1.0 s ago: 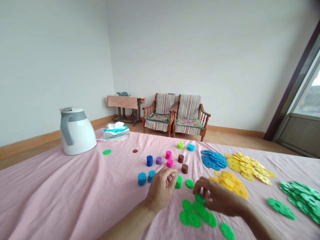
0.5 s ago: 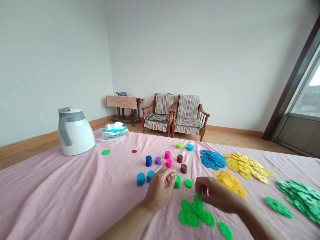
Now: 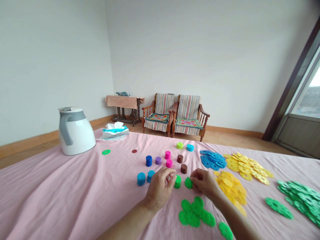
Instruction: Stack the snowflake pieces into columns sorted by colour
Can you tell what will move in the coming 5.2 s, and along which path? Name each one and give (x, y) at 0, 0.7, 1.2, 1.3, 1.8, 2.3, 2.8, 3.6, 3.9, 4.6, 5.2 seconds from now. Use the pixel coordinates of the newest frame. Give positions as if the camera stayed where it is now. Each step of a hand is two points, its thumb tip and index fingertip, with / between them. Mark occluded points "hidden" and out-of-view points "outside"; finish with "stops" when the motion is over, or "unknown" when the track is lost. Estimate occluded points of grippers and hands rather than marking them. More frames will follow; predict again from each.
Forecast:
green snowflake piece: hidden hidden hidden hidden (199, 202) (200, 202) (188, 181) stops
right hand: (190, 179)/(192, 181) (188, 189)/(181, 179) (189, 188)/(182, 182) (190, 188)/(183, 179) (195, 187)/(190, 184) (206, 201)/(201, 199) (190, 179)/(193, 181) (189, 188)/(184, 175) (189, 186)/(184, 174) (198, 210)/(191, 197) (199, 199)/(194, 196)

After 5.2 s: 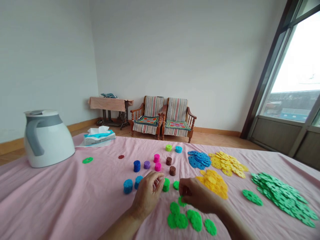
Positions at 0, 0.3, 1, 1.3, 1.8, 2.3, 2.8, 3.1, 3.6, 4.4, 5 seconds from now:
green snowflake piece: (182, 201) (178, 182) (176, 185) (176, 185) (176, 185) (176, 185) hidden hidden hidden hidden hidden
green snowflake piece: (174, 208) (174, 208) (174, 208) (174, 208) (174, 208) (176, 207) (177, 183) (176, 184) (176, 184) (176, 184) hidden
green snowflake piece: hidden hidden hidden hidden hidden hidden (175, 209) (175, 209) (175, 209) (175, 209) (182, 180)
right hand: (187, 200)/(182, 198) (181, 177)/(183, 180) (180, 180)/(180, 181) (178, 190)/(172, 180) (182, 202)/(176, 199) (181, 203)/(179, 204) (179, 180)/(181, 182) (180, 180)/(181, 182) (176, 190)/(172, 180) (179, 195)/(177, 195) (183, 178)/(185, 181)

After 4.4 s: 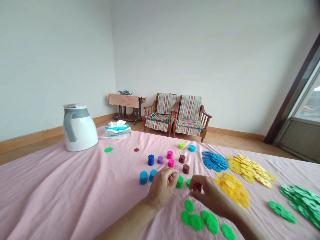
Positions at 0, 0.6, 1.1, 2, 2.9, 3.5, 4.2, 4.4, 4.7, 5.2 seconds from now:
green snowflake piece: (189, 205) (196, 178) (191, 180) (191, 181) (191, 181) hidden hidden hidden hidden hidden
green snowflake piece: hidden (199, 217) (199, 217) (199, 217) (198, 206) (191, 180) stops
right hand: (193, 193)/(191, 192) (197, 177)/(199, 180) (195, 178)/(195, 180) (190, 184)/(189, 172) (203, 204)/(199, 208) (194, 177)/(194, 180) (194, 188)/(183, 177) (195, 188)/(184, 177) (196, 189)/(185, 175) (208, 232)/(197, 216)

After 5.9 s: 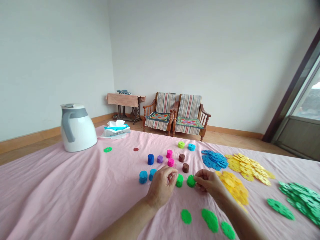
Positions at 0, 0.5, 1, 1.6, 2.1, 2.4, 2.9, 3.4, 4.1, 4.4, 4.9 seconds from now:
green snowflake piece: (186, 216) (186, 216) (186, 216) (188, 213) (191, 178) stops
left hand: (177, 174)/(179, 176) (177, 174)/(179, 176) (176, 174)/(179, 175) (176, 174)/(179, 175) (177, 174)/(179, 176) (177, 174)/(179, 176) (182, 184)/(189, 181) (193, 214)/(189, 181) (193, 207)/(189, 177) (193, 206)/(189, 176) (191, 209)/(189, 177)
right hand: (193, 177)/(197, 180) (194, 175)/(198, 180) (196, 229)/(186, 215) (194, 212)/(190, 208) (192, 174)/(195, 178) (196, 173)/(197, 176) (203, 182)/(197, 174) (203, 186)/(194, 184) (202, 186)/(194, 187) stops

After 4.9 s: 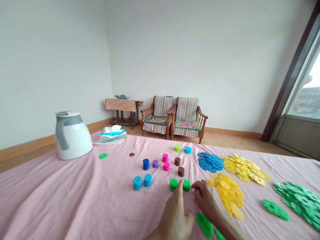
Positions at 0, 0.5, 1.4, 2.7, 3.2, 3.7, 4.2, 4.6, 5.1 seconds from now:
green snowflake piece: hidden hidden hidden (201, 221) (201, 221) (193, 213) (198, 202) (188, 181) (187, 184)
green snowflake piece: hidden hidden hidden (204, 225) (204, 225) (194, 217) (197, 207) (196, 201) (196, 201)
left hand: (185, 215)/(184, 181) (186, 213)/(186, 181) (185, 207)/(184, 176) (159, 173)/(156, 158) (158, 173)/(157, 160) stops
right hand: (199, 191)/(191, 192) (200, 188)/(193, 186) (199, 190)/(193, 184) (189, 193)/(180, 184) (214, 233)/(200, 222) (197, 214)/(196, 212) (196, 200)/(200, 202) (188, 176)/(193, 181) (187, 179)/(191, 184)

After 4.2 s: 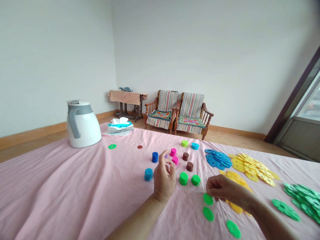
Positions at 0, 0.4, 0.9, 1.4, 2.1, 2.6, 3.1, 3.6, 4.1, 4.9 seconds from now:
green snowflake piece: (209, 196) (198, 176) (196, 178) (195, 178) hidden hidden hidden hidden hidden hidden
green snowflake piece: (208, 200) (206, 195) (206, 195) (206, 194) (196, 173) (197, 176) (196, 178) stops
right hand: (207, 194)/(212, 196) (198, 171)/(203, 176) (197, 174)/(201, 178) (214, 199)/(209, 194) (197, 172)/(200, 176) (198, 175)/(202, 179) (200, 181)/(198, 173) (194, 181)/(192, 168) (201, 185)/(195, 169) (206, 186)/(189, 181)

